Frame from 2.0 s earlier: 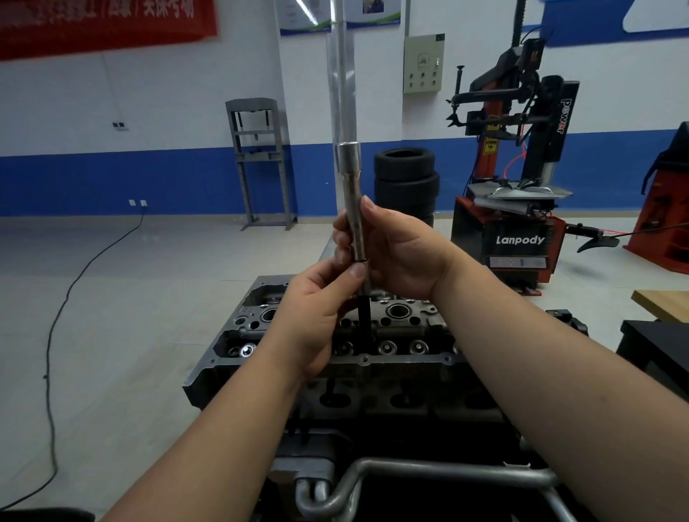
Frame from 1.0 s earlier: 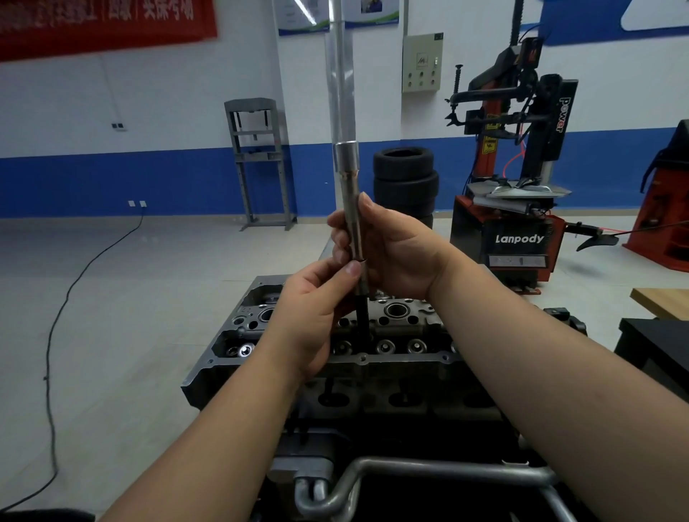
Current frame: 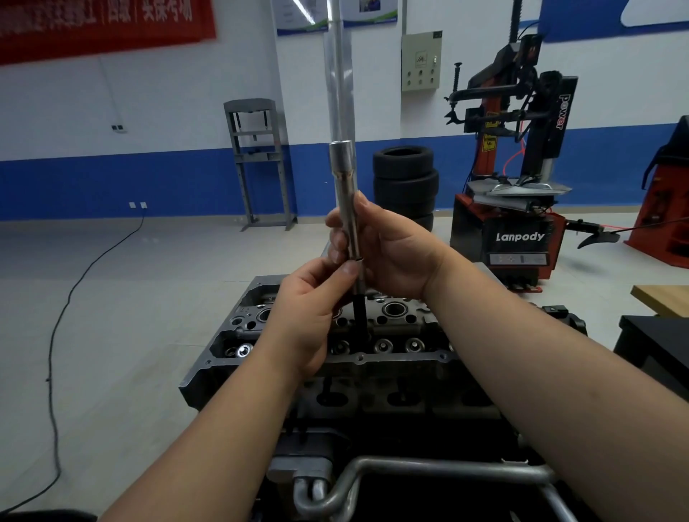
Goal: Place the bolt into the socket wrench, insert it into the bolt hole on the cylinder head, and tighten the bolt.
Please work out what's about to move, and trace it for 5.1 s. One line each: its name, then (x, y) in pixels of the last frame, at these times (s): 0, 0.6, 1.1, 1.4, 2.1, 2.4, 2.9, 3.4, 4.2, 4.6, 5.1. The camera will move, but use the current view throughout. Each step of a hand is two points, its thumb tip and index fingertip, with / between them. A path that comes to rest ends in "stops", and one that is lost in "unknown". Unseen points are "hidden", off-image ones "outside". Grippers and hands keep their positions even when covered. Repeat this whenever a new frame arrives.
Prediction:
right hand: (345, 197)/(323, 226) (344, 208)/(330, 224) (346, 207)/(334, 225) (347, 200)/(327, 226) (345, 210)/(331, 227) (348, 200)/(320, 226) (348, 200)/(318, 219) (349, 202)/(326, 227) (342, 207)/(330, 229) (344, 205)/(314, 228) (341, 211)/(310, 228)

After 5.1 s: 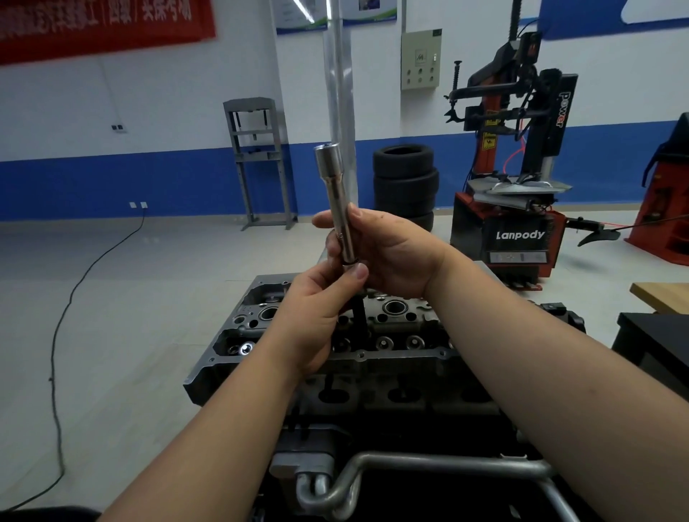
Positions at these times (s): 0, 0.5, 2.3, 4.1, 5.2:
chrome socket extension with black bit: (344, 237) (347, 233) hidden hidden (257, 267)
left hand: (363, 270)/(378, 261) (364, 250)/(379, 263) unknown
right hand: (341, 211)/(311, 228) (359, 216)/(348, 240) unknown

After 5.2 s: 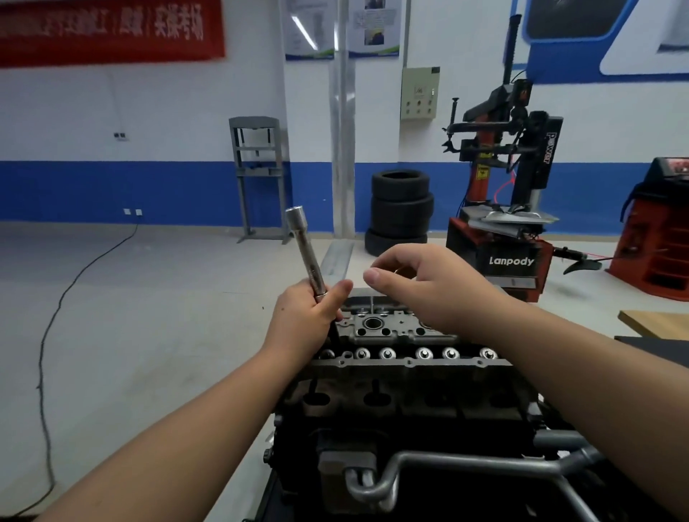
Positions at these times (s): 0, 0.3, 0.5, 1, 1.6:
chrome socket extension with black bit: (317, 282) (299, 280) (310, 279) (323, 278) (337, 280)
left hand: (348, 276)/(338, 305) (327, 268)/(323, 298) (345, 272)/(333, 307) (348, 278)/(343, 311) (357, 287)/(353, 308)
right hand: (364, 270)/(368, 277) (336, 251)/(336, 256) (286, 231)/(294, 231) (286, 230)/(283, 227) (318, 179)/(322, 226)

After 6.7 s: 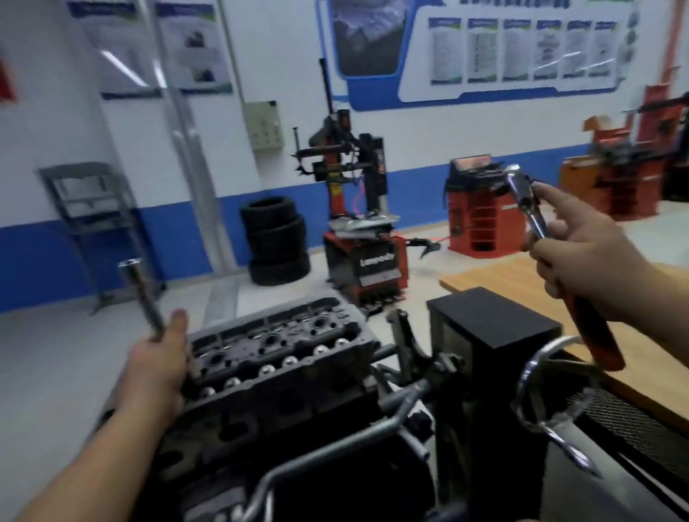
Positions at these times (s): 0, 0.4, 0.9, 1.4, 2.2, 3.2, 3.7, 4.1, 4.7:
ratchet wrench with red and black handle: (562, 269) (290, 255) (224, 229) (224, 223) (222, 224) (200, 221) (213, 225) (204, 241) (174, 251)
left hand: (176, 306)/(189, 342) (156, 301)/(174, 343) (166, 305)/(179, 343) (167, 306)/(179, 343) (170, 304)/(175, 343) (177, 312)/(175, 343) stops
right hand: (533, 250)/(522, 180) (254, 248)/(207, 216) (178, 245)/(113, 225) (192, 237)/(91, 217) (174, 236)/(82, 224) (171, 222)/(72, 215) (181, 223)/(75, 218) (148, 248)/(116, 237) (107, 260)/(121, 256)

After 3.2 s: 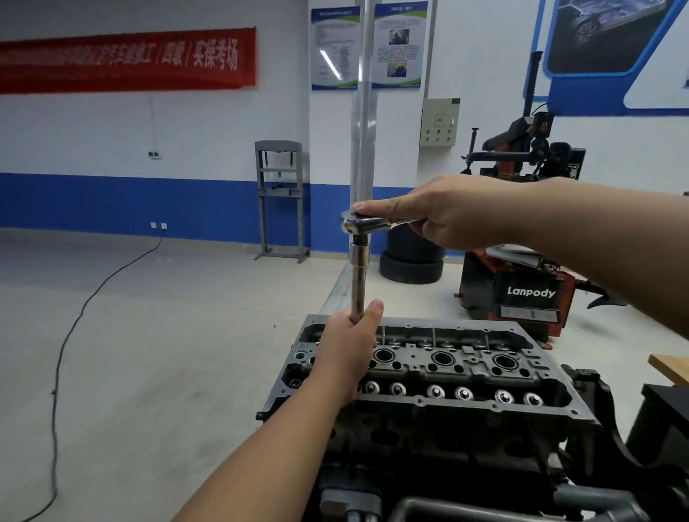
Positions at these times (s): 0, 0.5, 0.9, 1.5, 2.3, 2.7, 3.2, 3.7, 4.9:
ratchet wrench with red and black handle: (447, 220) (462, 228) (444, 242) (425, 247) (450, 276) (444, 262) (447, 253) (439, 235) hidden
right hand: (410, 213)/(346, 190) (428, 218)/(342, 193) (393, 236)/(361, 217) (365, 241)/(371, 238) (375, 251)/(362, 253) (385, 264)/(368, 221) (414, 238)/(399, 236) (378, 232)/(348, 202) unknown

